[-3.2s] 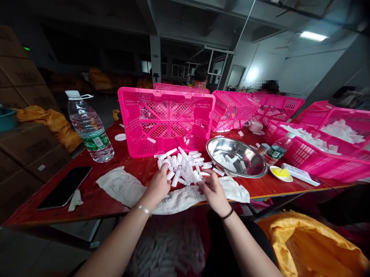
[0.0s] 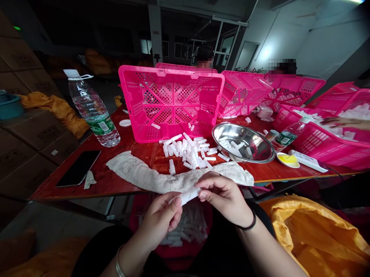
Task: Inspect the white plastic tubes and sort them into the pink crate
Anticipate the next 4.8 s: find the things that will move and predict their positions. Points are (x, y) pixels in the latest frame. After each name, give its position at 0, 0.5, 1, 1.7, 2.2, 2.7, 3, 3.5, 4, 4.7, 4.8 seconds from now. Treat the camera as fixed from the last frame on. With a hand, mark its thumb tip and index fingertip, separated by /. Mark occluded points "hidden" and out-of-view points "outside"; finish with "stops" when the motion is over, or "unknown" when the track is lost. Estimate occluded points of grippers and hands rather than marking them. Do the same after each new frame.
white plastic tube: (172, 167) (172, 167) (182, 169) (191, 184) (189, 190) hidden hidden hidden hidden hidden hidden
white plastic tube insert: hidden hidden (200, 168) (203, 179) hidden hidden hidden hidden hidden hidden hidden
white plastic tube: hidden hidden hidden hidden hidden hidden (164, 149) (172, 174) (173, 188) (183, 193) (184, 193)
white plastic tube insert: hidden hidden hidden hidden hidden hidden hidden (197, 170) (187, 187) hidden hidden
left hand: (181, 198)/(185, 202) (174, 175)/(168, 164) (179, 175)/(179, 166) (179, 191)/(187, 182) (186, 197)/(188, 189) (167, 156)/(170, 154) (167, 154)/(166, 144) (174, 173)/(165, 169) (177, 184)/(177, 181) (182, 199)/(185, 189) (182, 201)/(184, 186)
right hand: (199, 193)/(196, 187) (211, 165)/(210, 164) (204, 174)/(201, 167) (205, 180)/(203, 175) (204, 189)/(201, 181) (212, 158)/(208, 153) (206, 159)/(206, 147) (201, 176)/(201, 165) (200, 192)/(188, 185) (197, 184)/(196, 183) (198, 183)/(197, 183)

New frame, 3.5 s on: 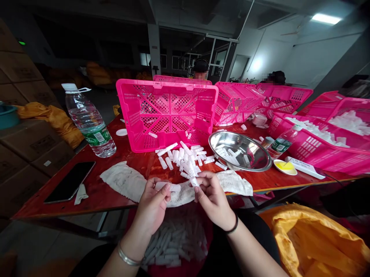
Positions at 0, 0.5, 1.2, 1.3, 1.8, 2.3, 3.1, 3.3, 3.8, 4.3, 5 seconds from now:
white plastic tube: (168, 187) (169, 202) (179, 208) (180, 208) (181, 206) (186, 217) (187, 212) (183, 216) (175, 210) (182, 205) hidden
white plastic tube insert: (194, 182) (183, 202) hidden hidden hidden hidden hidden hidden hidden hidden hidden
left hand: (170, 186)/(161, 181) (173, 198)/(173, 195) (178, 214)/(182, 202) (178, 217)/(181, 200) (182, 209)/(185, 206) (179, 212)/(192, 235) (181, 213)/(188, 213) (183, 223)/(185, 209) (175, 215)/(177, 205) (177, 214)/(179, 198) (162, 167)/(170, 162)
right hand: (197, 189)/(198, 177) (196, 207)/(184, 200) (193, 198)/(193, 197) (194, 197)/(193, 197) (197, 203)/(190, 190) (193, 207)/(191, 199) (202, 206)/(199, 202) (200, 204)/(197, 201) (191, 200)/(189, 211) (195, 200)/(190, 195) (216, 166)/(213, 165)

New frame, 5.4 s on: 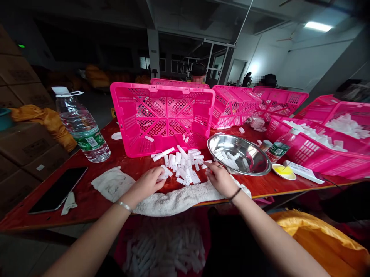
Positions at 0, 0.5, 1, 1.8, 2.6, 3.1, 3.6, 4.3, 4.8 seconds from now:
white plastic tube: (164, 175) (168, 196) (180, 211) (176, 220) hidden hidden hidden hidden hidden
white plastic tube insert: hidden (195, 192) (195, 204) hidden hidden hidden hidden hidden hidden
white plastic tube: hidden (155, 180) (155, 180) (155, 180) (156, 181) (162, 197) (174, 209) (168, 219) (171, 227)
white plastic tube insert: hidden hidden hidden hidden (187, 171) (187, 192) hidden hidden hidden
left hand: (166, 180)/(166, 177) (163, 199)/(165, 190) (175, 219)/(179, 203) (171, 228)/(174, 213) (154, 181)/(160, 175) (167, 201)/(172, 188) (170, 214)/(175, 203) (169, 225)/(171, 209) (171, 226)/(179, 239)
right hand: (209, 172)/(205, 166) (203, 199)/(198, 191) (198, 207)/(200, 204) (193, 214)/(192, 210) (190, 176)/(184, 167) (188, 197)/(182, 191) (192, 199)/(189, 195) (189, 209)/(186, 206) (180, 217)/(179, 204)

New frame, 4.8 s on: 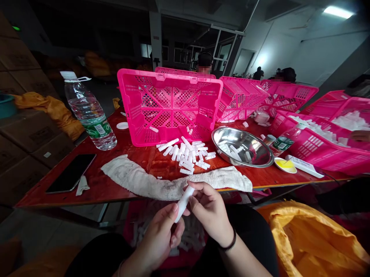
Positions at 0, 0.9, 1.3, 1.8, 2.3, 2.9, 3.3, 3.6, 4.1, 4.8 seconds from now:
white plastic tube: (184, 203) (176, 204) hidden hidden hidden hidden hidden hidden hidden hidden
white plastic tube: hidden hidden (172, 142) (176, 148) (185, 200) (179, 212) (178, 211) hidden hidden hidden
white plastic tube insert: hidden hidden (201, 163) (209, 159) hidden hidden hidden hidden hidden hidden
white plastic tube: hidden hidden hidden hidden hidden hidden (150, 215) (155, 208) (160, 207) (173, 212)
white plastic tube insert: hidden hidden hidden hidden (203, 166) (203, 166) (203, 166) (203, 165) (172, 215) hidden
left hand: (180, 206)/(187, 217) (172, 206)/(178, 215) (169, 149)/(171, 145) (177, 152)/(178, 146) (174, 206)/(184, 195) (172, 221)/(174, 208) (163, 218)/(153, 192) (162, 209)/(155, 195) (161, 214)/(165, 196) (163, 219)/(171, 208)
right hand: (188, 198)/(187, 187) (188, 202)/(180, 194) (204, 167)/(201, 163) (208, 160)/(206, 158) (195, 197)/(187, 194) (195, 209)/(193, 201) (187, 207)/(183, 193) (208, 166)/(205, 162) (187, 214)/(177, 207) (191, 207)/(191, 199)

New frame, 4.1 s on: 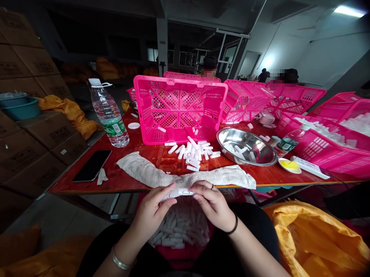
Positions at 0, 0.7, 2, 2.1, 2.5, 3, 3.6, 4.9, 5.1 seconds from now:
white plastic tube: (172, 193) (184, 196) hidden hidden hidden hidden hidden hidden hidden
white plastic tube: (173, 148) (173, 148) hidden hidden (180, 159) (171, 176) (186, 187) hidden hidden
white plastic tube insert: (193, 168) (193, 168) (193, 166) (198, 163) (202, 162) (193, 183) (201, 190) hidden hidden
left hand: (173, 199)/(177, 184) (175, 201)/(182, 195) (181, 142)/(178, 142) unknown
right hand: (195, 199)/(188, 192) (199, 192)/(199, 186) (195, 169)/(193, 162) (199, 167)/(198, 156) (204, 167)/(204, 157) (205, 187)/(198, 178) (201, 193)/(194, 186) (197, 163)/(195, 157) (200, 163)/(201, 148)

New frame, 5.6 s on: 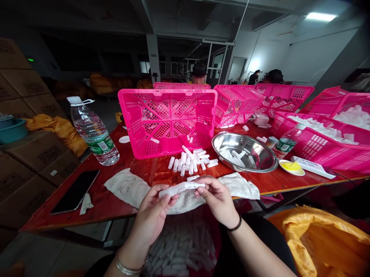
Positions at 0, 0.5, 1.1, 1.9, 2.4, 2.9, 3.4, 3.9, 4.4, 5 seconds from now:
white plastic tube: (171, 191) (184, 205) (178, 210) hidden hidden hidden hidden hidden hidden hidden
white plastic tube: (155, 140) (155, 140) (155, 140) (155, 140) (156, 146) (152, 183) (169, 185) (173, 193) (181, 196) (180, 202)
white plastic tube insert: hidden hidden hidden (191, 137) (191, 137) (188, 151) (181, 177) (187, 191) (196, 191) (201, 192)
left hand: (170, 194)/(166, 188) (181, 212)/(177, 205) (176, 218)/(181, 207) (161, 148)/(164, 144) (157, 147)/(156, 144) (152, 185)/(153, 182) (169, 188)/(169, 182) (173, 198)/(173, 187) (175, 202)/(178, 190) (179, 209)/(181, 195)
right hand: (201, 188)/(199, 183) (201, 196)/(198, 195) (195, 204)/(190, 210) (191, 150)/(189, 146) (185, 158)/(184, 155) (185, 136)/(186, 135) (183, 185)/(181, 174) (187, 197)/(178, 182) (194, 194)/(192, 198) (192, 195)/(191, 195)

